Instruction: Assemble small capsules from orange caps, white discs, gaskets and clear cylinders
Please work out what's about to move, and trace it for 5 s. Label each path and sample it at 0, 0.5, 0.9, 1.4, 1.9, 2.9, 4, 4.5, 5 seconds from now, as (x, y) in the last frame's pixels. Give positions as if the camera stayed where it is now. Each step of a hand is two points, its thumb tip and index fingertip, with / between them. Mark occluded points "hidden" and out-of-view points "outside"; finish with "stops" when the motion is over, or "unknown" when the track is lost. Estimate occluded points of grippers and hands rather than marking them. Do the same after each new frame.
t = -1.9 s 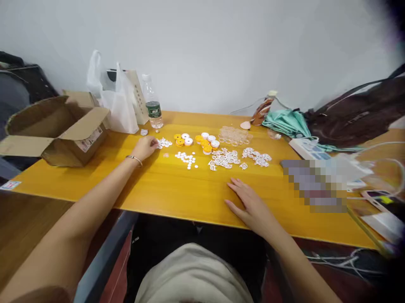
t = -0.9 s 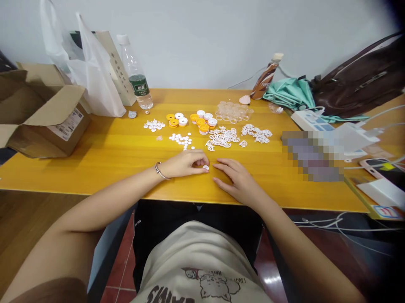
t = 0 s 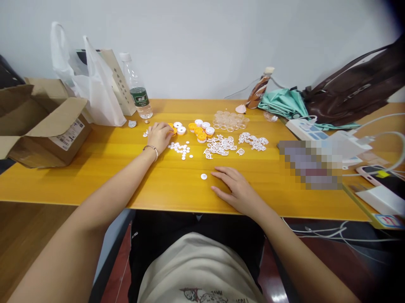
orange cap: (174, 130) (201, 158) (205, 175) stops
left hand: (172, 133)/(173, 133) (195, 162)/(198, 163) (201, 177)/(202, 179) (201, 177)/(203, 179) (201, 177)/(203, 178) (159, 146)/(159, 145) (193, 161)/(196, 162) (204, 169)/(203, 170) (203, 173)/(206, 174)

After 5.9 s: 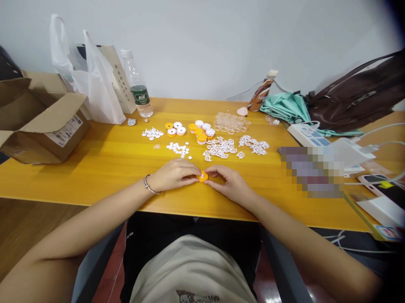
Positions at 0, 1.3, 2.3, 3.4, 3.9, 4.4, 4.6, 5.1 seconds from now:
left hand: (199, 180)/(203, 177) (198, 181)/(203, 177) (103, 255)/(98, 246) (181, 160)/(185, 157) (181, 163)/(185, 161) (201, 169)/(200, 171) (201, 168)/(200, 170) (202, 172)/(199, 174)

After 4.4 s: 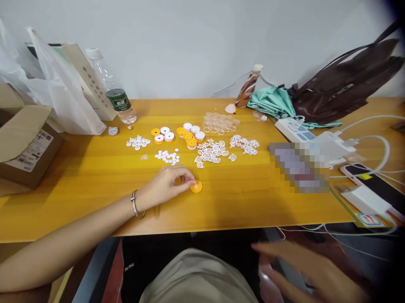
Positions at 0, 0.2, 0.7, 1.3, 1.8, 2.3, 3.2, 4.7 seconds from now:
left hand: (194, 182)/(193, 183) (193, 179)/(192, 181) (195, 183)/(193, 185) (194, 183)/(192, 185) (192, 180)/(189, 182) (188, 191)/(195, 187) (182, 169)/(183, 166) (199, 196)/(195, 181)

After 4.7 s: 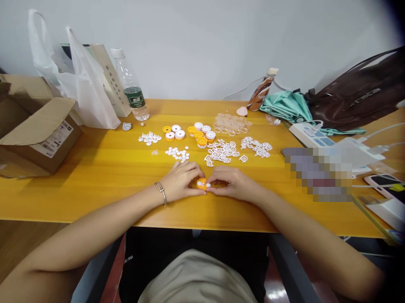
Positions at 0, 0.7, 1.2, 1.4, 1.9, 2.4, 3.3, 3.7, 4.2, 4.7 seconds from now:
orange cap: (202, 183) (202, 184) (203, 185) (203, 185) (203, 175) (205, 172) (205, 170) stops
small translucent gear: (202, 183) (202, 184) (202, 185) (203, 185) (203, 175) (205, 172) (206, 167) stops
small white gear: (199, 183) (199, 184) (199, 183) (200, 183) (203, 172) (205, 168) (205, 167) (208, 162) stops
small white gear: (208, 185) (206, 186) (205, 187) (205, 187) (204, 179) (204, 174) (204, 172) stops
white round cap: (211, 135) (211, 135) (211, 135) (211, 135) (211, 135) (211, 135) (211, 135) (211, 135) (212, 134) (214, 126)
left hand: (208, 194)/(204, 179) (207, 194)/(204, 180) (205, 193)/(206, 180) (205, 193)/(206, 180) (200, 179)/(211, 167) (199, 175)/(204, 168) (201, 173)/(209, 164) (192, 148)/(195, 147) (212, 137)/(218, 132) (213, 129)/(218, 122)
right hand: (209, 189)/(206, 187) (209, 189)/(205, 184) (212, 191)/(211, 195) (212, 189)/(209, 191) (210, 175)/(210, 166) (210, 172)/(208, 162) (209, 172)/(206, 162) (211, 170)/(208, 159) (209, 173)/(207, 162) (211, 174)/(207, 162)

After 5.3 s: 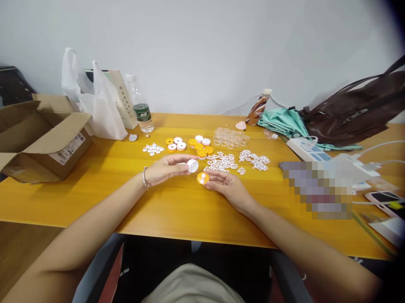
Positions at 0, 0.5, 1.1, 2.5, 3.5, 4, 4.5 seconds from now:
white round cap: (192, 166) (195, 170) (198, 175) (199, 178) (199, 179) (193, 175) (187, 187)
left hand: (189, 167)/(196, 158) (194, 173)/(200, 164) (199, 178)/(199, 172) (200, 184)/(203, 177) (202, 182)/(201, 181) (192, 180)/(194, 175) (192, 185)/(192, 175)

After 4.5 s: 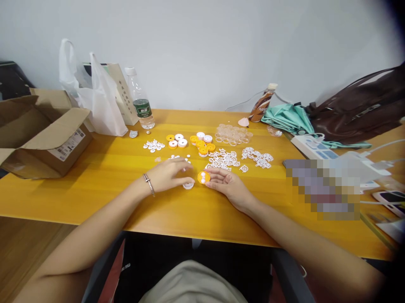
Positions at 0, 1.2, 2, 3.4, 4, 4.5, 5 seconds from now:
white round cap: (188, 184) hidden (189, 187) (192, 172) (198, 173) (203, 176) (203, 177)
left hand: (193, 182)/(194, 173) (197, 183)/(197, 182) (197, 181)/(202, 183) (193, 177)/(199, 170) (198, 178)/(205, 168) (204, 181)/(210, 170) (204, 184)/(209, 173)
right hand: (206, 184)/(204, 171) (204, 189)/(199, 177) (204, 190)/(198, 177) (207, 180)/(205, 168) (206, 181)/(204, 170) (206, 183)/(205, 171) (207, 183)/(207, 174)

